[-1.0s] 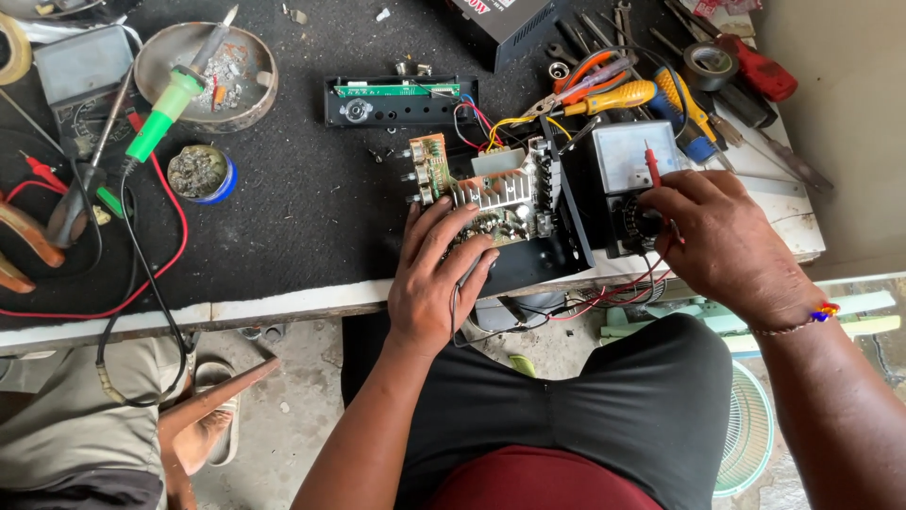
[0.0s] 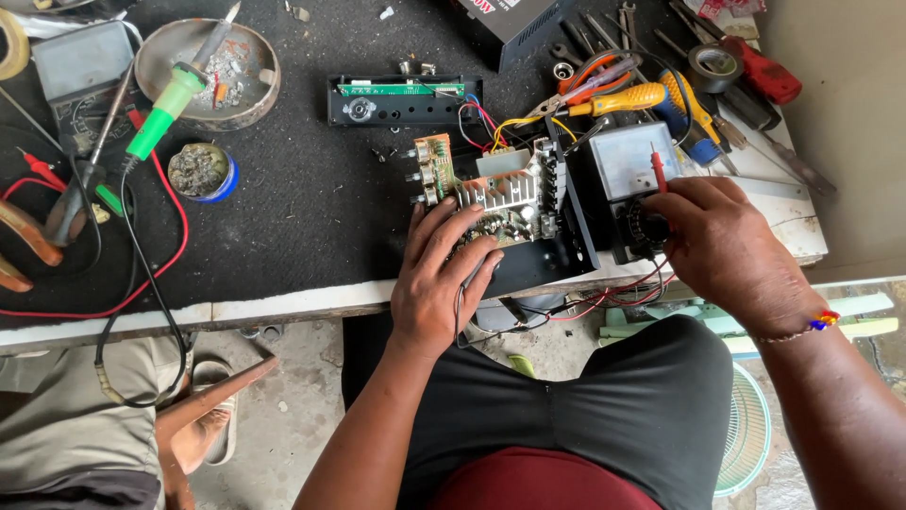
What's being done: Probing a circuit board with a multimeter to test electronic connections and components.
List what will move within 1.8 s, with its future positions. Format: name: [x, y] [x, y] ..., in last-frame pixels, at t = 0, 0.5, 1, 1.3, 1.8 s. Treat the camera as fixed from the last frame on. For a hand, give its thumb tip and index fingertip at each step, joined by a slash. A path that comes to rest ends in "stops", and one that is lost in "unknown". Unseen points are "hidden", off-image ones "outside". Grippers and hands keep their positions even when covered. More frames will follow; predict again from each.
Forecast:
red test probe: [658, 170] [657, 171] [672, 172] [713, 168] [636, 257]
right hand: [678, 227]/[644, 207] [679, 221]/[647, 213] [684, 227]/[651, 205] [690, 226]/[679, 205] [632, 293]/[616, 265]

